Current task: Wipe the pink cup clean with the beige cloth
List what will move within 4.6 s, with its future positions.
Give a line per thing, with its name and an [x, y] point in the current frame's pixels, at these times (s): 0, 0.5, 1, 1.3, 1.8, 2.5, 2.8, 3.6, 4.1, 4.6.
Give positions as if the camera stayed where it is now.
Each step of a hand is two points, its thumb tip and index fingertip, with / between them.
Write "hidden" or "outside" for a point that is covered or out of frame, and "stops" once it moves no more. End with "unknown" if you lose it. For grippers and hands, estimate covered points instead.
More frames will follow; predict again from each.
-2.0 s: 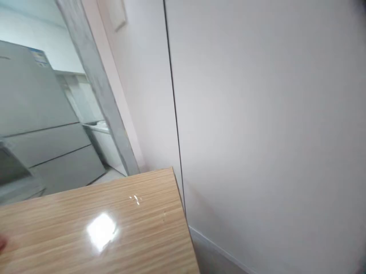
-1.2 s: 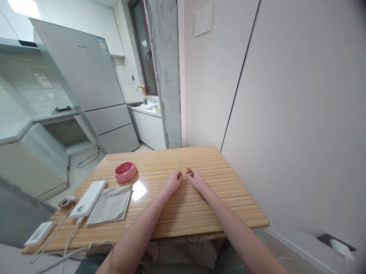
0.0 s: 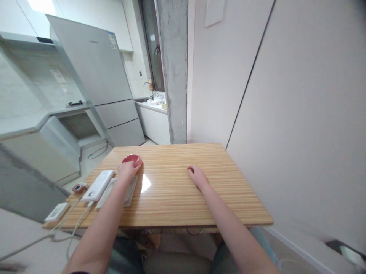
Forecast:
pink cup: [133, 161] [135, 161] [181, 160] [185, 165] [180, 169] [180, 169] [180, 169] [178, 167] [180, 159] [174, 157]
beige cloth: [117, 192] [117, 192] [117, 192] [117, 192] [117, 192] [125, 194] [164, 180] [182, 168] [184, 165] [180, 163]
left hand: [140, 164]/[135, 165] [140, 164]/[137, 165] [186, 167]/[184, 166] [189, 174]/[190, 171] [187, 179]/[187, 172] [133, 180]/[136, 179] [161, 170]/[165, 169] [177, 167]/[178, 167] [178, 160]/[174, 157] [175, 158]/[168, 155]
right hand: [190, 170]/[186, 170] [189, 170]/[186, 170] [195, 163]/[196, 158] [193, 164]/[192, 160] [187, 168]/[187, 164] [197, 162]/[193, 160] [177, 176]/[179, 161] [181, 177]/[177, 169] [182, 170]/[179, 169] [178, 166]/[175, 167]

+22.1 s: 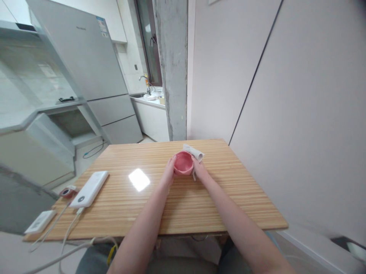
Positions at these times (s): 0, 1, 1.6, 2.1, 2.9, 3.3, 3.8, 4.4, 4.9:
pink cup: [184, 163] [183, 165] [182, 163] [180, 161] [182, 162] [183, 161] [166, 155] [181, 160] [221, 150]
beige cloth: [194, 155] [194, 156] [196, 161] [194, 163] [196, 163] [195, 166] [182, 170] [184, 174] [184, 174]
right hand: [190, 156]/[187, 154] [191, 156]/[189, 153] [194, 156]/[188, 155] [193, 156]/[188, 154] [192, 157]/[188, 155] [191, 156]/[188, 156] [183, 162]/[182, 162] [179, 174]/[181, 163] [213, 153]/[220, 153]

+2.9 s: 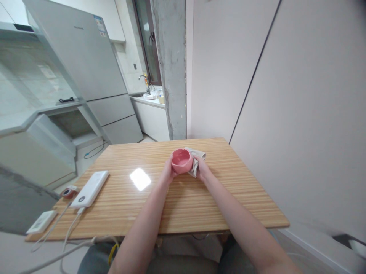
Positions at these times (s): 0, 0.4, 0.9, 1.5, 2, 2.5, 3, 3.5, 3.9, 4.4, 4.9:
pink cup: [182, 161] [183, 160] [166, 154] [181, 160] [221, 149] [226, 152] stops
beige cloth: [196, 162] [195, 165] [181, 170] [184, 173] [184, 173] [184, 173] [186, 171] [181, 170] [183, 170] [175, 168] [175, 167]
left hand: [173, 153]/[180, 155] [175, 155]/[174, 155] [160, 152]/[161, 148] [173, 154]/[176, 153] [181, 162]/[181, 160] [181, 163]/[182, 162] [185, 166]/[186, 167] [186, 162]/[184, 163] [180, 157]/[180, 158] [153, 161]/[151, 162] [155, 165]/[152, 169]
right hand: [192, 156]/[188, 154] [191, 156]/[188, 155] [183, 161]/[182, 161] [179, 173]/[181, 162] [214, 152]/[221, 151] [217, 154]/[225, 153] [192, 160]/[194, 159] [190, 155]/[185, 161] [188, 162]/[191, 155] [199, 161]/[196, 155] [196, 163]/[199, 158]

